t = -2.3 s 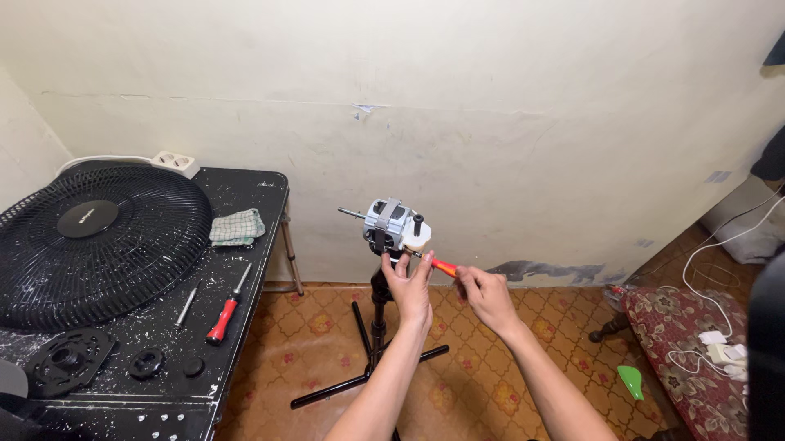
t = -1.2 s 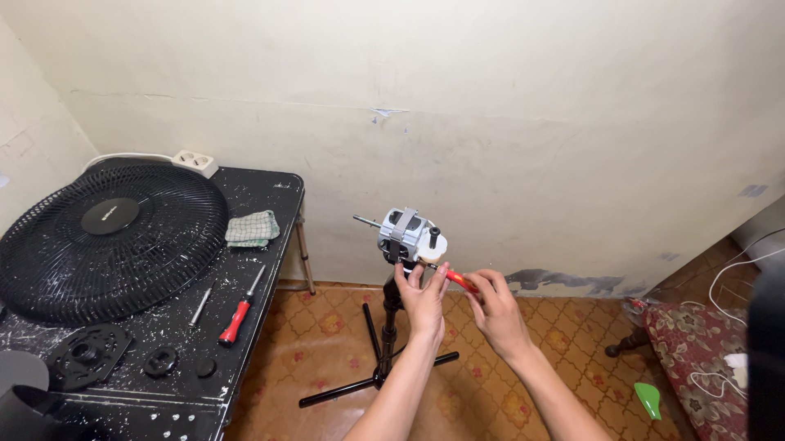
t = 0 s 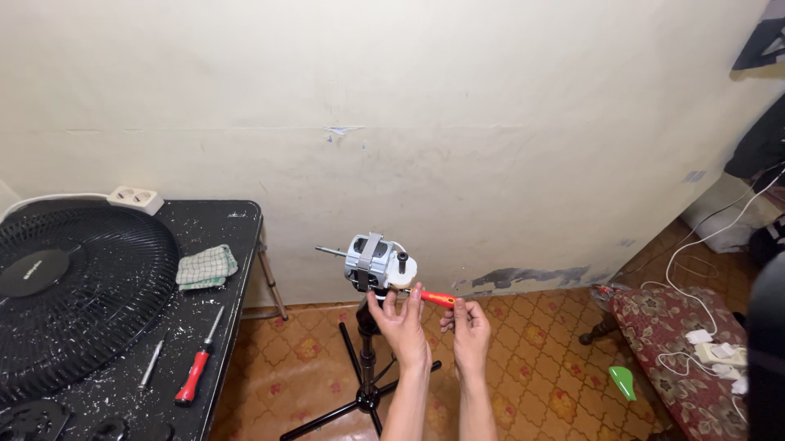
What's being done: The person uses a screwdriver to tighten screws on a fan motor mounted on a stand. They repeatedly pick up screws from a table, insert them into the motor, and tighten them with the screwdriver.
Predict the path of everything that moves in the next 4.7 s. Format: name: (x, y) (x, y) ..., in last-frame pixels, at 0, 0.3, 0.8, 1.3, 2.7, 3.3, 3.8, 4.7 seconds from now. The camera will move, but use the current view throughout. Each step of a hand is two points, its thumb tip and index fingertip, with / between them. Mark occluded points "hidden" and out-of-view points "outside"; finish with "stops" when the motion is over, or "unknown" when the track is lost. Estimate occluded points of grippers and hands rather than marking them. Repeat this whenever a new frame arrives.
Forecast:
right hand: (459, 300)/(452, 309) (445, 312)/(451, 290) (459, 296)/(450, 310) (453, 310)/(456, 299) (456, 292)/(451, 296) (444, 313)/(454, 287) (453, 307)/(452, 293) (454, 307)/(446, 309)

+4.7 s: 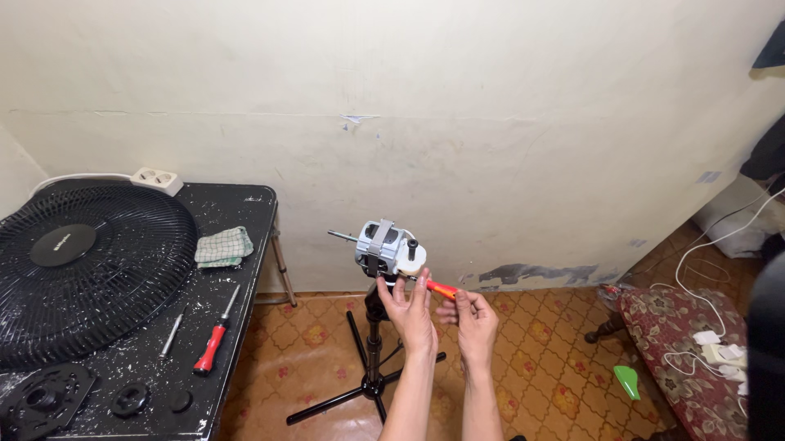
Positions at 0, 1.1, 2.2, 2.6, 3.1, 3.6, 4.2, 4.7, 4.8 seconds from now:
orange-red screwdriver with yellow collar: (439, 288) (438, 285) (424, 282) stops
left hand: (421, 281)/(379, 275) (420, 280)/(378, 272) (388, 282)/(372, 276) (406, 283)/(373, 274) (402, 280)/(371, 274) (410, 279)/(371, 272) stops
right hand: (461, 294)/(452, 296) (461, 290)/(451, 291) (444, 297)/(441, 286) (452, 286)/(442, 289) (444, 300)/(446, 283) (444, 300)/(455, 279) (452, 288)/(445, 289) (448, 299)/(446, 282) (446, 297)/(444, 283)

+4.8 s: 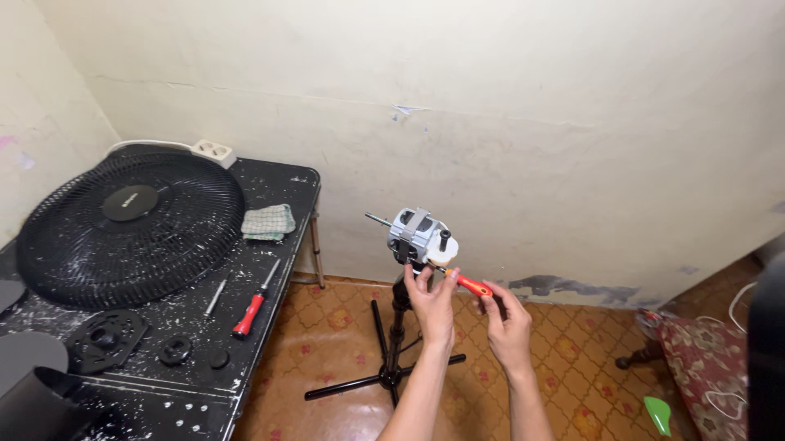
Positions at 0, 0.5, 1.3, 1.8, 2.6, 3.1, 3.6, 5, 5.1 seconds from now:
orange-red screwdriver with yellow collar: (466, 283) (463, 284) (462, 283) (454, 275) (449, 272) (447, 281) (446, 279) (450, 290) (450, 292)
left hand: (452, 275)/(409, 261) (449, 274)/(405, 260) (449, 275)/(407, 262) (442, 273)/(403, 260) (397, 218)/(403, 205) (391, 225)/(404, 216) (405, 222)/(414, 212) (407, 229)/(418, 219) (406, 231)/(417, 221)
right hand: (485, 297)/(484, 282) (479, 302)/(481, 284) (478, 297)/(478, 285) (463, 293)/(466, 272) (463, 285)/(460, 267) (444, 285)/(457, 289) (445, 287)/(461, 279) (443, 292)/(461, 293) (438, 294)/(454, 301)

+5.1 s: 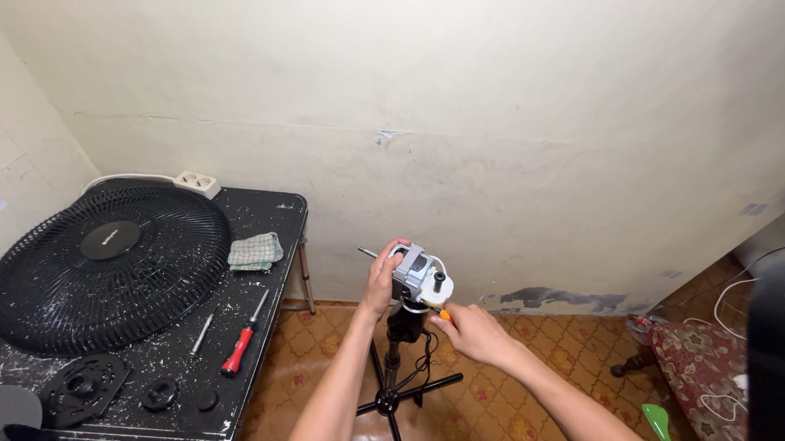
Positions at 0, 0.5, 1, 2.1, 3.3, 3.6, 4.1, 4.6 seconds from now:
orange-red screwdriver with yellow collar: (445, 315) (458, 314) (450, 311) (450, 312) (452, 314) (447, 338) (377, 348) (241, 320)
fan motor on black pedestal stand: (417, 276) (421, 272) (424, 279) (420, 281) (429, 303) (429, 303) (429, 303) (427, 316)
left hand: (398, 255)/(408, 244) (393, 249)/(401, 237) (394, 251)/(413, 241) (391, 252)/(410, 242) (385, 253)/(382, 241) (425, 330)/(416, 322) (383, 355)/(379, 342) (246, 329)/(239, 322)
right hand: (433, 318)/(450, 323) (450, 317)/(455, 311) (473, 325)/(455, 299) (450, 319)/(452, 305) (453, 314)/(452, 316) (445, 319)/(439, 322) (459, 321)/(488, 304) (442, 301)/(463, 269)

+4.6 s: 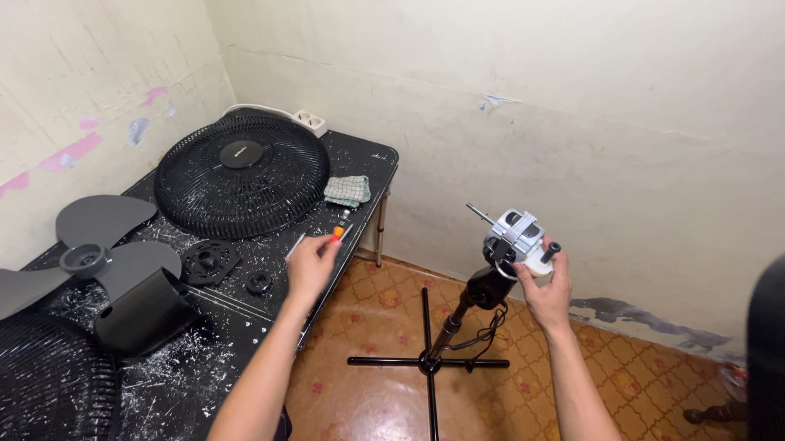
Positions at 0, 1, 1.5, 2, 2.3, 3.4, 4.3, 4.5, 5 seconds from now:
orange-red screwdriver with yellow collar: (335, 235) (321, 243) (315, 247) stops
fan motor on black pedestal stand: (519, 243) (516, 234) (518, 230) (522, 225) (526, 220) (536, 237) (518, 227) (498, 228) (496, 226)
left hand: (338, 243)/(332, 237) (342, 236)/(335, 230) (511, 307)/(476, 267) (510, 283)/(491, 259) (507, 282)/(497, 253) (506, 300)/(493, 267) (471, 280)/(459, 228) (459, 251)/(449, 206) (475, 241)/(468, 221)
right hand: (516, 263)/(546, 240) (518, 268)/(546, 244) (529, 275)/(541, 241) (521, 274)/(539, 240) (527, 275)/(572, 221) (497, 276)/(540, 251) (505, 274)/(522, 269) (484, 263)/(521, 255) (481, 265)/(510, 227)

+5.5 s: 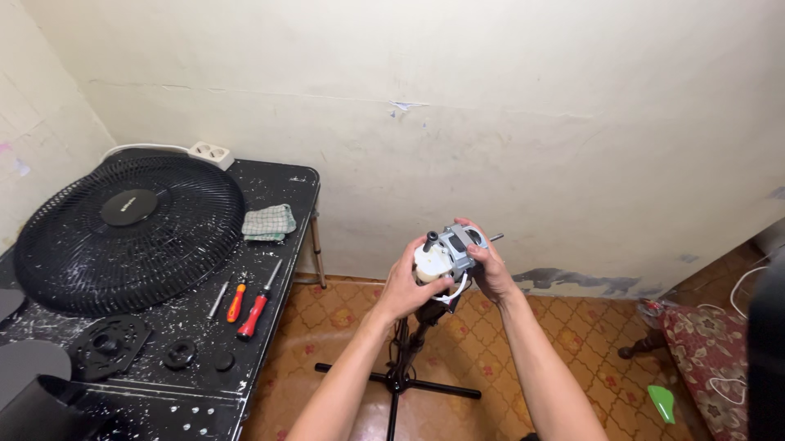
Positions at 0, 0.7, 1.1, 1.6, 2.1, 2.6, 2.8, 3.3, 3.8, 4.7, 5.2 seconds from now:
fan motor on black pedestal stand: (450, 254) (452, 243) (453, 244) (447, 243) (429, 250) (428, 253) (437, 253) (452, 239) (455, 236) (447, 236) (439, 239)
left hand: (450, 284)/(426, 239) (447, 297)/(422, 272) (438, 285)/(408, 240) (439, 269)/(411, 228) (414, 277)/(389, 246) (416, 280)/(392, 250) (429, 278)/(408, 246) (453, 276)/(439, 273) (474, 280)/(458, 251) (427, 265)/(432, 260) (412, 266)/(414, 265)
right hand: (470, 246)/(457, 221) (476, 226)/(457, 204) (477, 226)/(457, 206) (455, 257)/(470, 227) (432, 275)/(458, 242) (435, 281)/(462, 247) (436, 270)/(450, 228) (456, 239)/(456, 211) (461, 233)/(458, 204) (448, 235)/(450, 208) (438, 241)/(452, 212)

